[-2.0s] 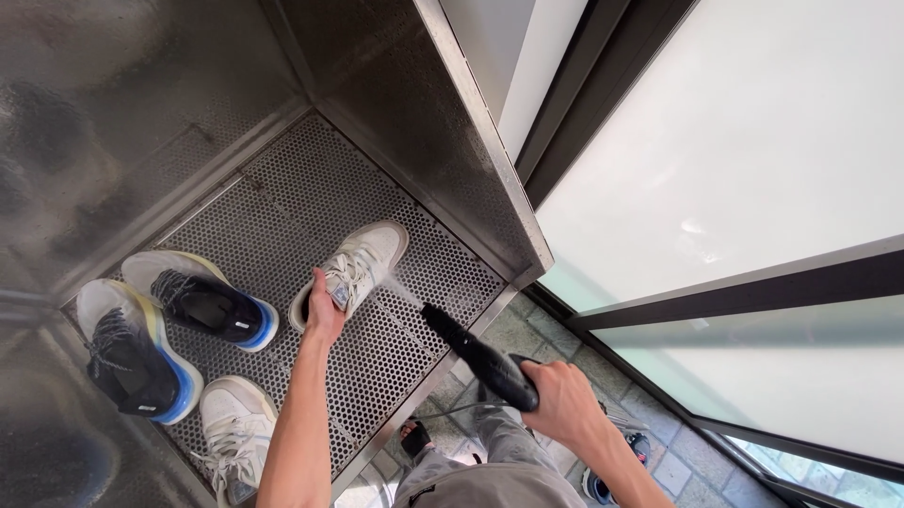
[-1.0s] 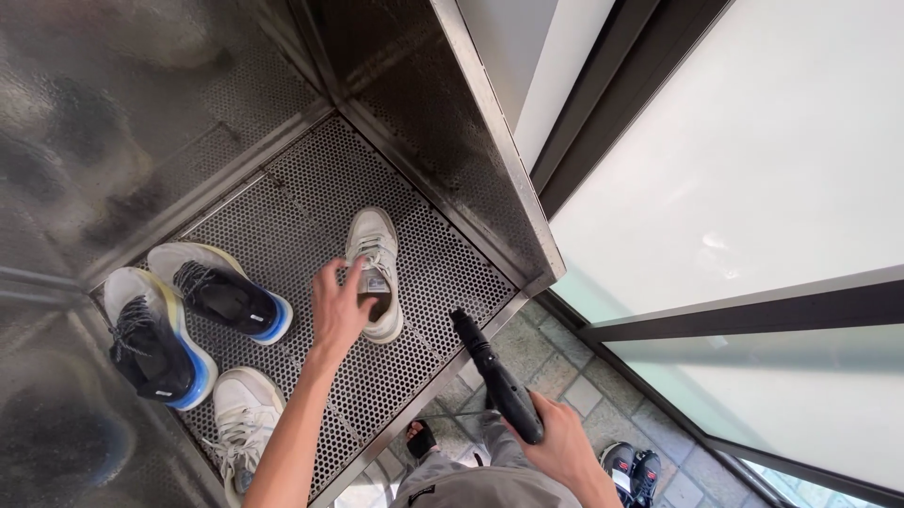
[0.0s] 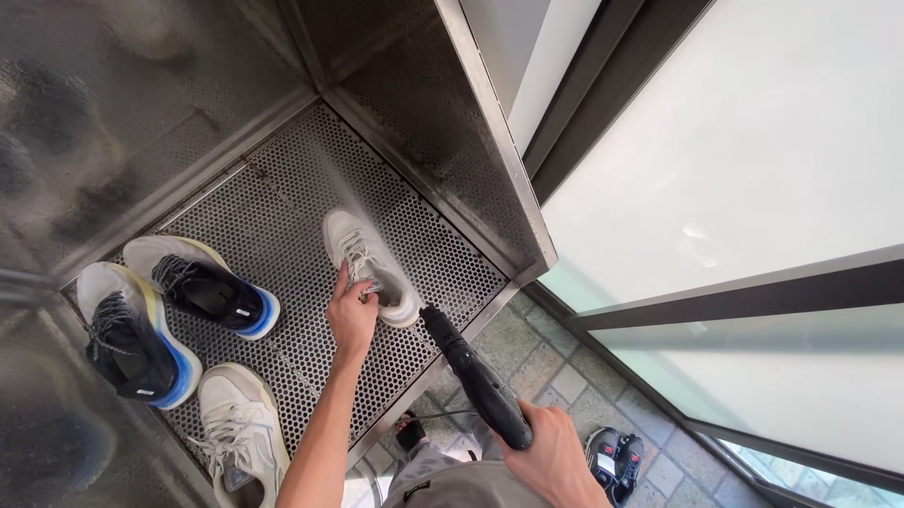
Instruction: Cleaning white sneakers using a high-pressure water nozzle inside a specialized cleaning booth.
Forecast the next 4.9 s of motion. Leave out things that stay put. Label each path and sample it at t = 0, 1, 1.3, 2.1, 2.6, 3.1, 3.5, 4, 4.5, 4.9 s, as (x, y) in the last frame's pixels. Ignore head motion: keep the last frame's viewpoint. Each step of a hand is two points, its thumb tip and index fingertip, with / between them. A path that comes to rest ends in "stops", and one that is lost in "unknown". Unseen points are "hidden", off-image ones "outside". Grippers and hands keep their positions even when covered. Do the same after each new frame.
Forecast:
white sneaker: (371, 268) (372, 266) (368, 268) (334, 282) (337, 284) (357, 274) stops
black pressure washer gun: (477, 378) (466, 368) (470, 361) (483, 368) (463, 375) (446, 345) (426, 342) (426, 321) (412, 304) (403, 305)
left hand: (371, 296)/(371, 284) (380, 288)/(373, 275) (362, 262)/(342, 247) (307, 292)/(311, 311) (337, 314)/(306, 274) (372, 314)/(321, 285) (369, 326)/(320, 284) stops
right hand: (500, 431)/(506, 419) (488, 415)/(495, 413) (471, 411)/(498, 403) (488, 413)/(504, 403) (494, 431)/(496, 409) (488, 397)/(491, 380) (456, 405)/(469, 380) (467, 375)/(465, 359) (446, 358)/(450, 340) (441, 355)/(446, 341)

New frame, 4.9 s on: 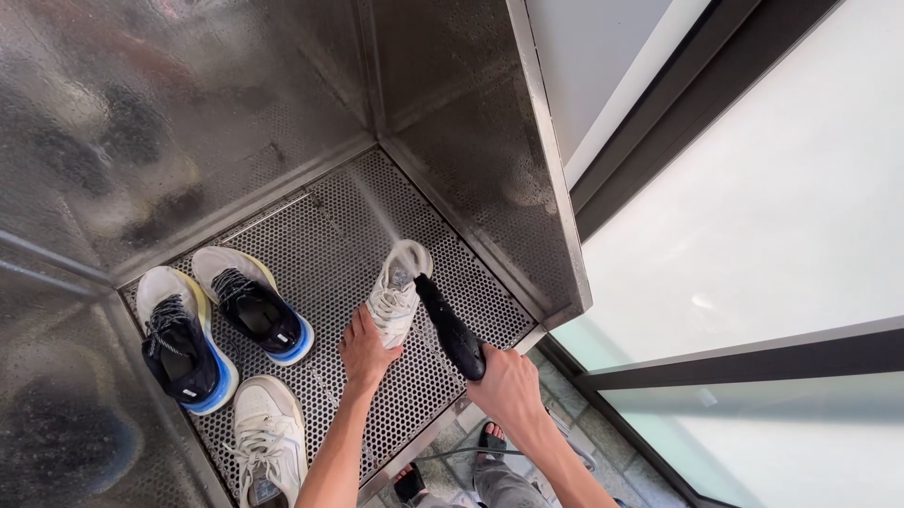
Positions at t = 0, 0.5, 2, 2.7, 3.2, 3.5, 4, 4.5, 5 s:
white sneaker: (395, 296) (396, 295) (384, 269) (359, 233) (388, 289) (391, 292) stops
black pressure washer gun: (449, 327) (461, 325) (506, 374) (510, 381) (500, 380) (499, 381) (495, 370) (493, 354) (492, 344)
left hand: (403, 350)/(362, 306) (403, 349)/(362, 306) (357, 311)/(359, 268) (315, 249)/(361, 192) (350, 350)/(368, 300) (362, 357)/(371, 300) stops
right hand: (483, 379)/(487, 367) (488, 378)/(493, 363) (516, 418)/(535, 414) (538, 432)/(541, 420) (538, 432)/(535, 419) (539, 427)/(533, 416) (536, 413)/(535, 405) (534, 393)/(529, 385) (529, 386)/(526, 378)

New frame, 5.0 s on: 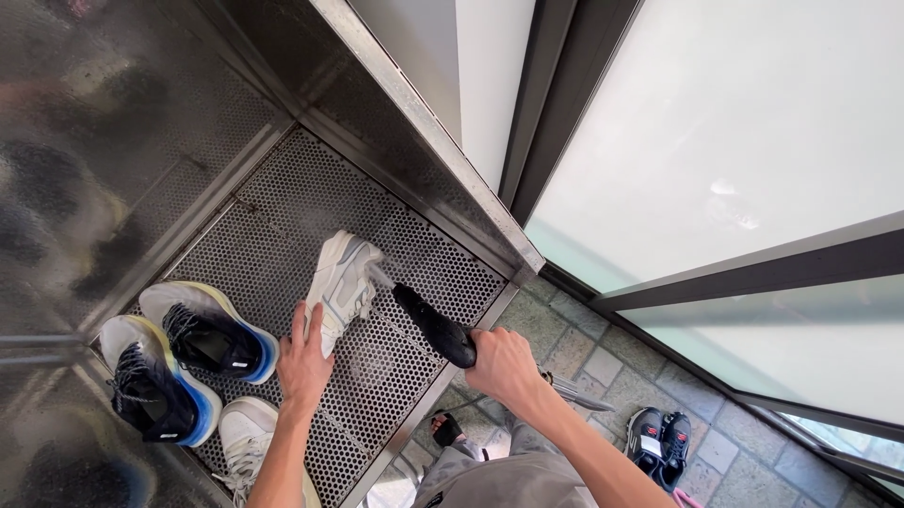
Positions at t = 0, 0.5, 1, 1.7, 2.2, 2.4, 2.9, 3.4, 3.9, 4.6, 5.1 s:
white sneaker: (340, 288) (340, 287) (340, 287) (341, 288) (341, 288) (340, 289) (324, 298) (358, 347) (357, 326) (364, 328) (360, 321)
black pressure washer gun: (435, 326) (440, 320) (429, 327) (423, 319) (419, 317) (422, 316) (459, 330) (451, 339) (440, 346) (420, 339) (424, 334)
left hand: (331, 360)/(318, 306) (330, 359)/(319, 306) (331, 358)/(319, 304) (332, 359)/(319, 305) (334, 357)/(320, 306) (335, 358)/(318, 306) (325, 346)/(293, 299) (325, 391)/(342, 328) (374, 320)/(364, 316) (371, 329)/(364, 326) (310, 318)/(289, 312)
right hand: (480, 362)/(478, 353) (485, 360)/(483, 349) (476, 367)/(475, 357) (469, 361)/(469, 349) (460, 357)/(463, 347) (469, 356)/(466, 346) (475, 373)/(491, 366) (480, 374)/(487, 368) (467, 380)/(476, 370) (437, 366)/(459, 361) (435, 361)/(453, 357)

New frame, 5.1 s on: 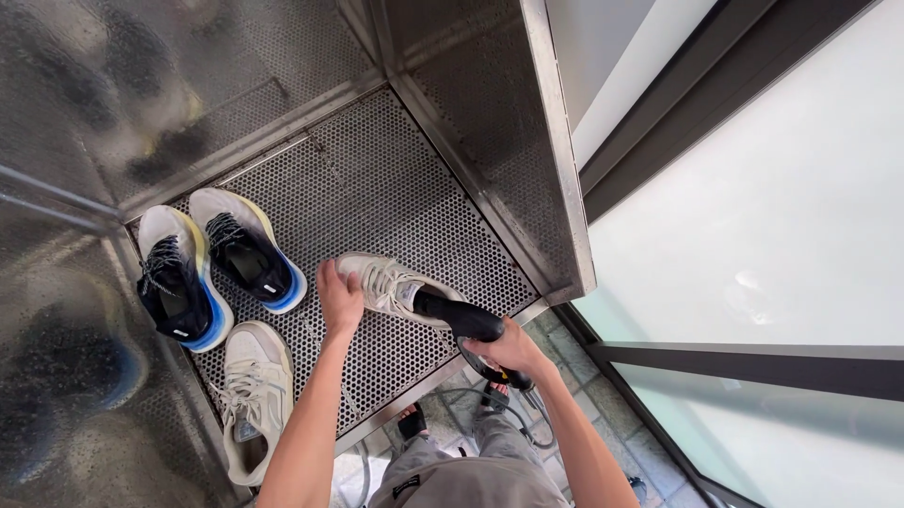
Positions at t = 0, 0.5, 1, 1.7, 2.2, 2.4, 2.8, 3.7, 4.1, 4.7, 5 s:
white sneaker: (395, 289) (398, 295) (397, 288) (392, 292) (371, 258) (364, 252) (357, 266) (378, 253) (379, 254) (387, 253) (397, 250)
black pressure washer gun: (463, 319) (462, 319) (463, 314) (471, 315) (460, 303) (448, 294) (449, 299) (460, 311) (465, 311) (479, 309) (487, 313)
left hand: (351, 271)/(332, 259) (348, 269)/(335, 263) (344, 270)/(336, 258) (347, 264)/(336, 260) (321, 226)/(313, 215) (322, 219)/(302, 199) (284, 234)/(298, 226) (321, 208)/(327, 200) (318, 209)/(326, 201) (332, 205)/(335, 196) (343, 201)/(344, 191)
right hand: (467, 347)/(483, 348) (464, 345)/(484, 358) (462, 341)/(477, 349) (473, 341)/(491, 352) (461, 333)/(478, 341) (445, 321)/(464, 331) (451, 327)/(468, 336) (459, 335)/(474, 338) (463, 334)/(480, 342) (474, 336)/(488, 345) (481, 338)/(495, 347)

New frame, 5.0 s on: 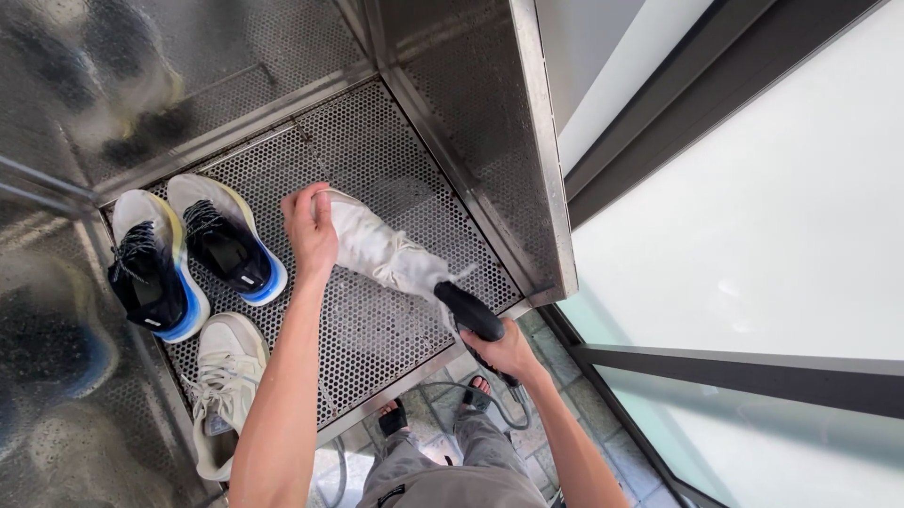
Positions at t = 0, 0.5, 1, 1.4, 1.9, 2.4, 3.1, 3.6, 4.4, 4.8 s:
white sneaker: (380, 247) (389, 247) (388, 252) (395, 245) (342, 221) (312, 246) (319, 263) (332, 268) (354, 186) (315, 224)
black pressure washer gun: (470, 312) (469, 312) (474, 299) (497, 277) (475, 272) (436, 265) (438, 276) (459, 277) (468, 296) (485, 290)
left hand: (325, 195)/(327, 185) (345, 193)/(342, 182) (353, 206)/(333, 195) (389, 246)/(333, 201) (322, 215)/(271, 176) (283, 260)/(236, 204) (302, 286)/(244, 234) (318, 291)/(254, 249) (346, 256)/(369, 225) (304, 265)/(250, 223)
right hand: (464, 337)/(478, 346) (465, 339)/(481, 343) (464, 326)/(481, 337) (486, 301)/(502, 317) (477, 304)/(492, 316) (445, 299)/(461, 300) (452, 312)/(474, 317) (465, 316)/(481, 322) (470, 345)/(490, 326) (496, 329)/(511, 325)

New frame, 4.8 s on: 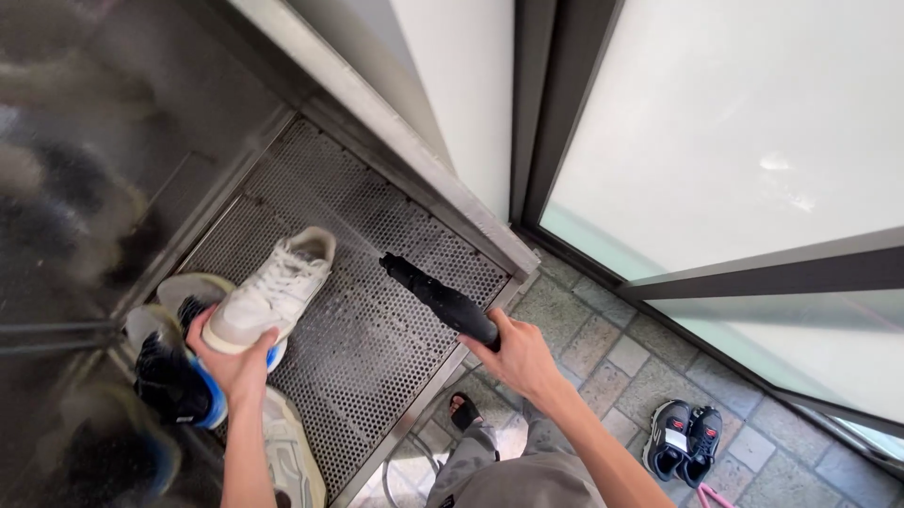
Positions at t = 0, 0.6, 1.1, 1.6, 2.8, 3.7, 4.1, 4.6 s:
white sneaker: (271, 294) (279, 290) (281, 288) (277, 293) (312, 299) (305, 300) (306, 301) (299, 294)
black pressure washer gun: (442, 302) (411, 299) (404, 293) (381, 295) (441, 348) (413, 343) (440, 315) (454, 337)
left hand: (275, 334)/(209, 318) (282, 324)/(225, 296) (279, 327)/(225, 295) (272, 331)/(219, 296) (285, 340)/(251, 301) (280, 340)/(243, 301) (282, 339)/(240, 301) (312, 343)/(257, 335)
right hand: (462, 339)/(484, 326) (429, 332)/(464, 324) (419, 326)/(454, 322) (402, 334)/(437, 323) (475, 394)/(496, 367) (448, 389)/(466, 360) (453, 361)/(483, 351) (485, 382)/(505, 363)

